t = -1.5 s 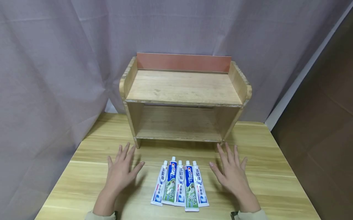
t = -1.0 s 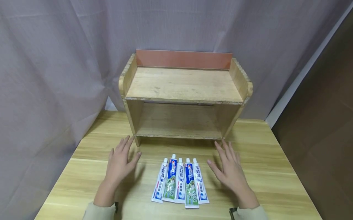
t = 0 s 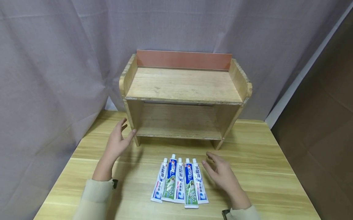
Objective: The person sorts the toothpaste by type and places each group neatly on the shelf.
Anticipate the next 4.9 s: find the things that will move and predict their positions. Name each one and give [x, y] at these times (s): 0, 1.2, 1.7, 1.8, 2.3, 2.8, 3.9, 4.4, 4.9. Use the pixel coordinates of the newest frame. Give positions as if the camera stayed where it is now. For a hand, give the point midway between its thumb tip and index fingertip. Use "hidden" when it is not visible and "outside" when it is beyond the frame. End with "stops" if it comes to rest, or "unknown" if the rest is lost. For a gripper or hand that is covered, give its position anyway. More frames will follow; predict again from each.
white and blue toothpaste tube: [199, 182] [199, 182] [200, 182] [200, 182] [200, 182] [200, 182] [201, 179] [202, 176] [202, 174]
left hand: [137, 124] [140, 115] stops
right hand: [210, 157] [202, 173] [203, 176] [203, 175] [204, 175] [204, 175] [203, 173] [205, 169] [205, 167]

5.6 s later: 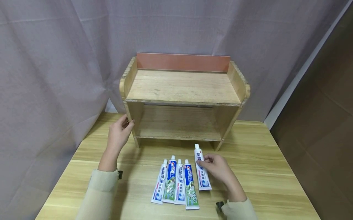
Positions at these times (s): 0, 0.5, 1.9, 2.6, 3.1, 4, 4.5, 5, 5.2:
white and blue toothpaste tube: [201, 168] [201, 165] [202, 153] [202, 147] [203, 142] [206, 133] [208, 126] [210, 116] [211, 108]
right hand: [205, 162] [205, 159] [205, 147] [205, 142] [206, 137] [209, 128] [212, 121] [214, 110] [214, 103]

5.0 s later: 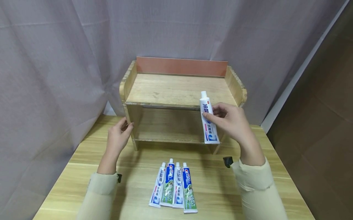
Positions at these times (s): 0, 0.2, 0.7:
white and blue toothpaste tube: [208, 119] [209, 111] [209, 99]
right hand: [212, 113] [212, 106] [213, 93]

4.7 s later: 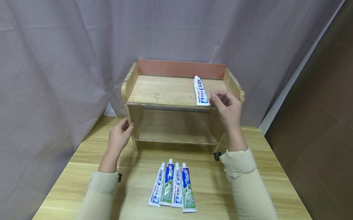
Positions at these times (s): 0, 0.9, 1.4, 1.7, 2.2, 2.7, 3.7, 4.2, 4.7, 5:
right hand: [218, 96] [212, 112] [207, 123] [204, 131] [201, 140] [198, 149] [196, 160] [194, 166] [192, 171] [191, 174]

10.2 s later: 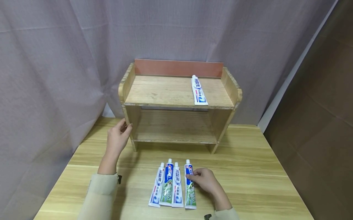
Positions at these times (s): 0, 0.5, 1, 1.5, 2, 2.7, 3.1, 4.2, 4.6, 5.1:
blue and green Crest toothpaste tube: [190, 185] [190, 184] [190, 182] [190, 182] [190, 178] [189, 173] [189, 171] [189, 167] [188, 166] [189, 164]
right hand: [194, 177] [195, 176] [195, 174] [195, 173] [195, 170] [195, 166] [195, 165] [194, 161] [193, 159] [194, 157]

